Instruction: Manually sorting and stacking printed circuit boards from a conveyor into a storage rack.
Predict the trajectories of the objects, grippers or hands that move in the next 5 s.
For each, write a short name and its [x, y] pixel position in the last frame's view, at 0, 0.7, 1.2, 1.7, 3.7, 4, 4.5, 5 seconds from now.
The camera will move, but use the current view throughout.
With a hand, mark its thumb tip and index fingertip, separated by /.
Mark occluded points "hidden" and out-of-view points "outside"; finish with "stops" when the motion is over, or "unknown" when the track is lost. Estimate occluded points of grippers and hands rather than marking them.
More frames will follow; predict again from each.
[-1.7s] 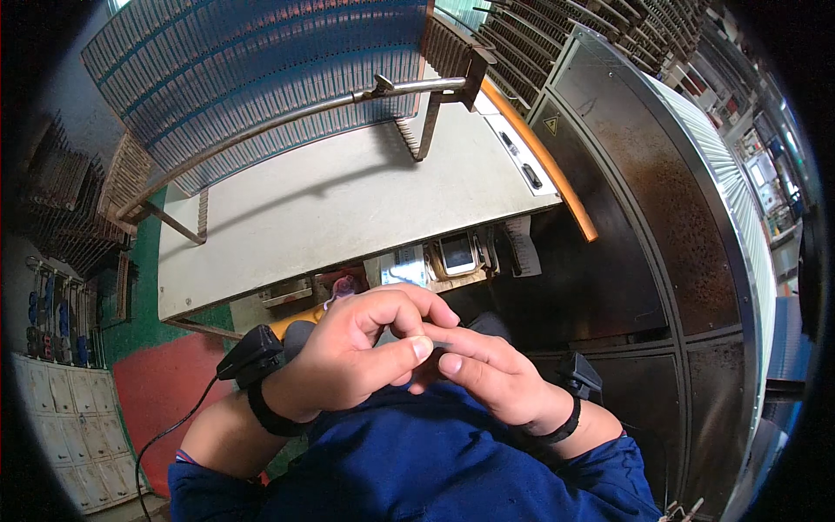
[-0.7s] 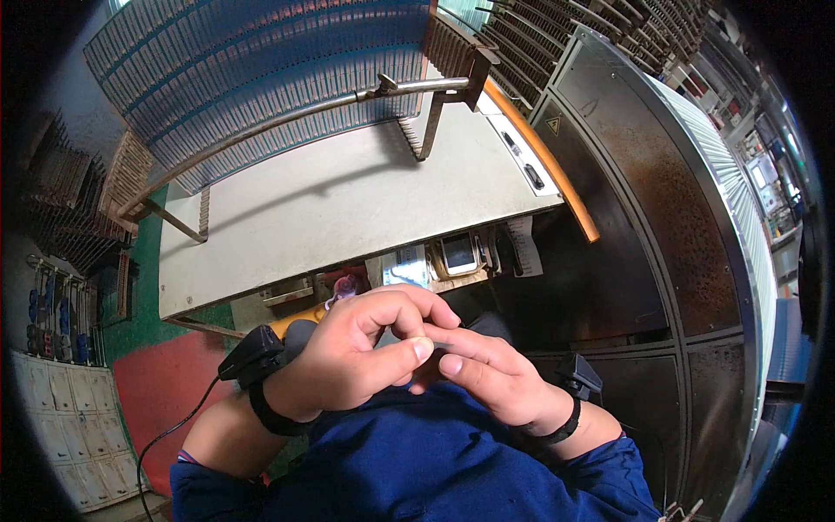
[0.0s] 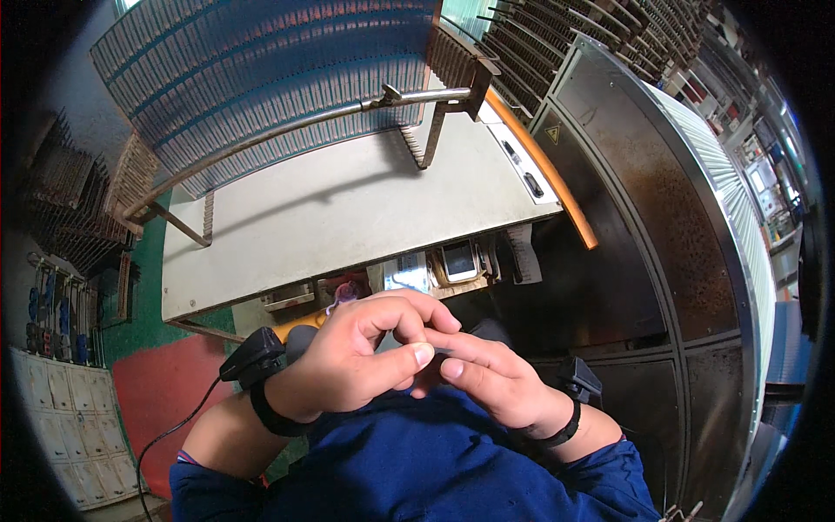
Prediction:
small dark metal blade: [441, 351] [441, 349] [445, 355] hidden [466, 346] stops
left hand: [424, 353]/[422, 358] [424, 352]/[422, 357] [426, 356]/[418, 366] [425, 345]/[416, 354] [447, 339]/[444, 320] [447, 335]/[444, 316] [456, 333]/[460, 314] [458, 329]/[462, 313]
right hand: [446, 366]/[405, 334] [447, 365]/[403, 331] [449, 366]/[405, 333] [445, 357]/[405, 327] [471, 395]/[409, 371] [472, 395]/[408, 369] [475, 398]/[411, 373] [471, 397]/[409, 376]

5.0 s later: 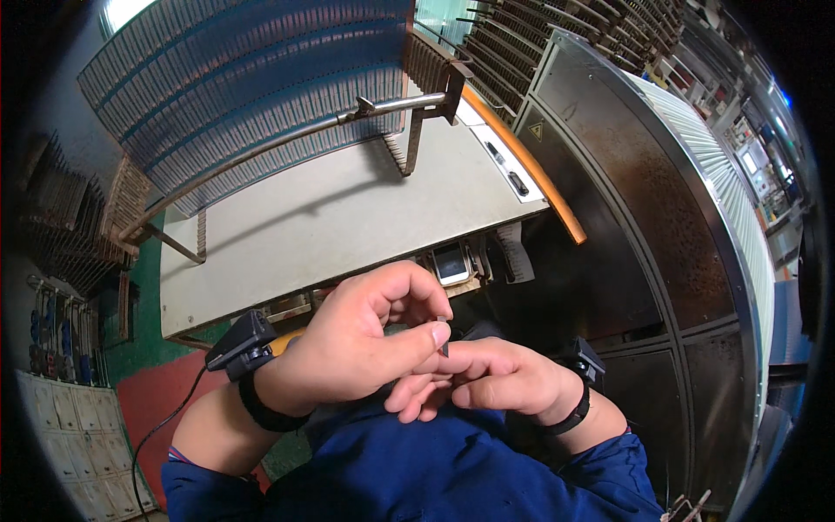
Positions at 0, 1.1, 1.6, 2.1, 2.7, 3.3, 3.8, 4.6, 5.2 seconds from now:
small dark metal blade: [444, 348] [444, 352] [443, 354] [439, 355] [443, 349] [429, 312] [405, 298] [461, 349] [458, 349]
left hand: [440, 331]/[443, 315] [441, 339]/[443, 320] [440, 340]/[442, 324] [436, 338]/[438, 325] [437, 334]/[440, 319] [415, 297]/[413, 282] [383, 287]/[380, 268] [451, 340]/[451, 324] [450, 337]/[453, 320]
right hand: [457, 397]/[396, 380] [453, 397]/[400, 386] [454, 394]/[399, 385] [456, 394]/[398, 387] [456, 397]/[397, 384] [458, 344]/[402, 383] [455, 385]/[400, 312] [486, 390]/[399, 342] [535, 302]/[392, 333]

